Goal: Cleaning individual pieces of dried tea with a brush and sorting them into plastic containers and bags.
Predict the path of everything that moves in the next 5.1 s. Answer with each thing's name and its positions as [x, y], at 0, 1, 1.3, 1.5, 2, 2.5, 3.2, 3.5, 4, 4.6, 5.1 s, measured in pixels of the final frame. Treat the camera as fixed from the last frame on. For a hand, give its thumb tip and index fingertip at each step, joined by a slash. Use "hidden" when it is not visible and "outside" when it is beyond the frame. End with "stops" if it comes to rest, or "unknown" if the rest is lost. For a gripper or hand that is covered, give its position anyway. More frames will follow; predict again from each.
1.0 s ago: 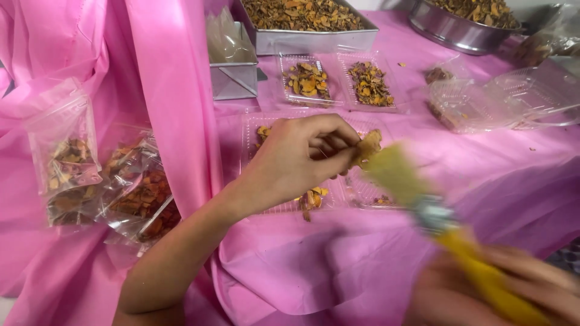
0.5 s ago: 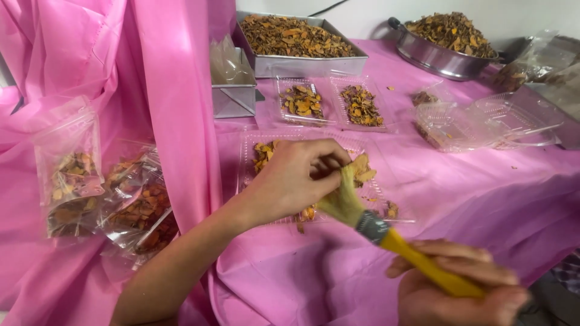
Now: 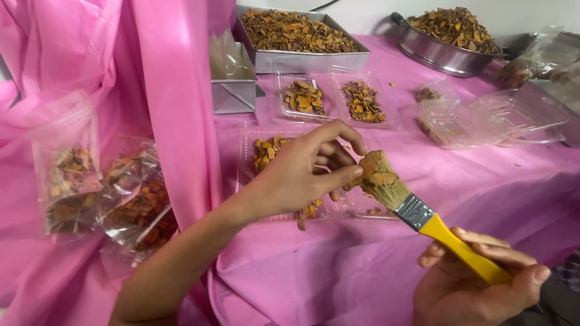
yellow-handled paintbrush: [433, 226] [508, 255] [492, 263] [468, 252] [402, 207] [390, 212] [417, 210] [407, 233] [467, 242] [443, 243] [401, 199]
large flat tan tea piece: [374, 169] [377, 159] [374, 187] stops
narrow orange-brown tea piece: hidden hidden hidden hidden [293, 140] [333, 163] [347, 173] [343, 174] [357, 179] [354, 203] [354, 203]
left hand: [359, 176]/[363, 155] [374, 154]/[374, 143] [285, 166]/[290, 147] [280, 160]/[290, 151] [291, 131]/[300, 130] [334, 167]/[339, 158] [346, 162]/[348, 159] [343, 164]/[349, 157] [347, 178]/[362, 163] [286, 180]/[291, 166] [311, 151]/[316, 155]
right hand: [539, 276]/[482, 247] outside/[543, 280] outside/[527, 287] [559, 298]/[501, 278] [447, 246]/[449, 229] [438, 256]/[428, 234] [468, 263]/[457, 235] [469, 278]/[448, 255] [530, 293]/[506, 270] [509, 286]/[482, 264] [441, 246]/[440, 223]

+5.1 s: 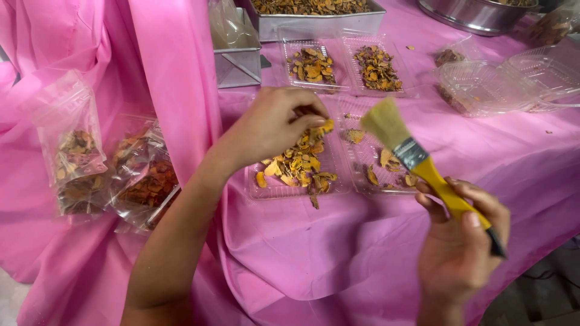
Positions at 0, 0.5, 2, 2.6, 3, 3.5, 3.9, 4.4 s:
yellow-handled paintbrush: [424, 169] [427, 187] [453, 212] [434, 210] [434, 211] [399, 178] [406, 177] [404, 182]
small yellow tea piece: [324, 127] [343, 146] [381, 182] stops
curled orange tea piece: hidden hidden hidden [285, 123] [291, 126] [331, 125] [337, 122] [345, 124]
left hand: [324, 120]/[330, 125] [349, 137]/[358, 135] [294, 122]/[301, 123] [285, 136]/[289, 126] [282, 127]/[299, 129] [322, 135]/[328, 126] [327, 137]/[334, 121] [334, 139]/[341, 124]
right hand: [469, 219]/[468, 194] [479, 241]/[461, 220] [512, 260]/[490, 238] [496, 252]/[473, 232] [498, 251]/[472, 233] [450, 225]/[438, 207] [463, 226]/[445, 205] [462, 225]/[443, 208]

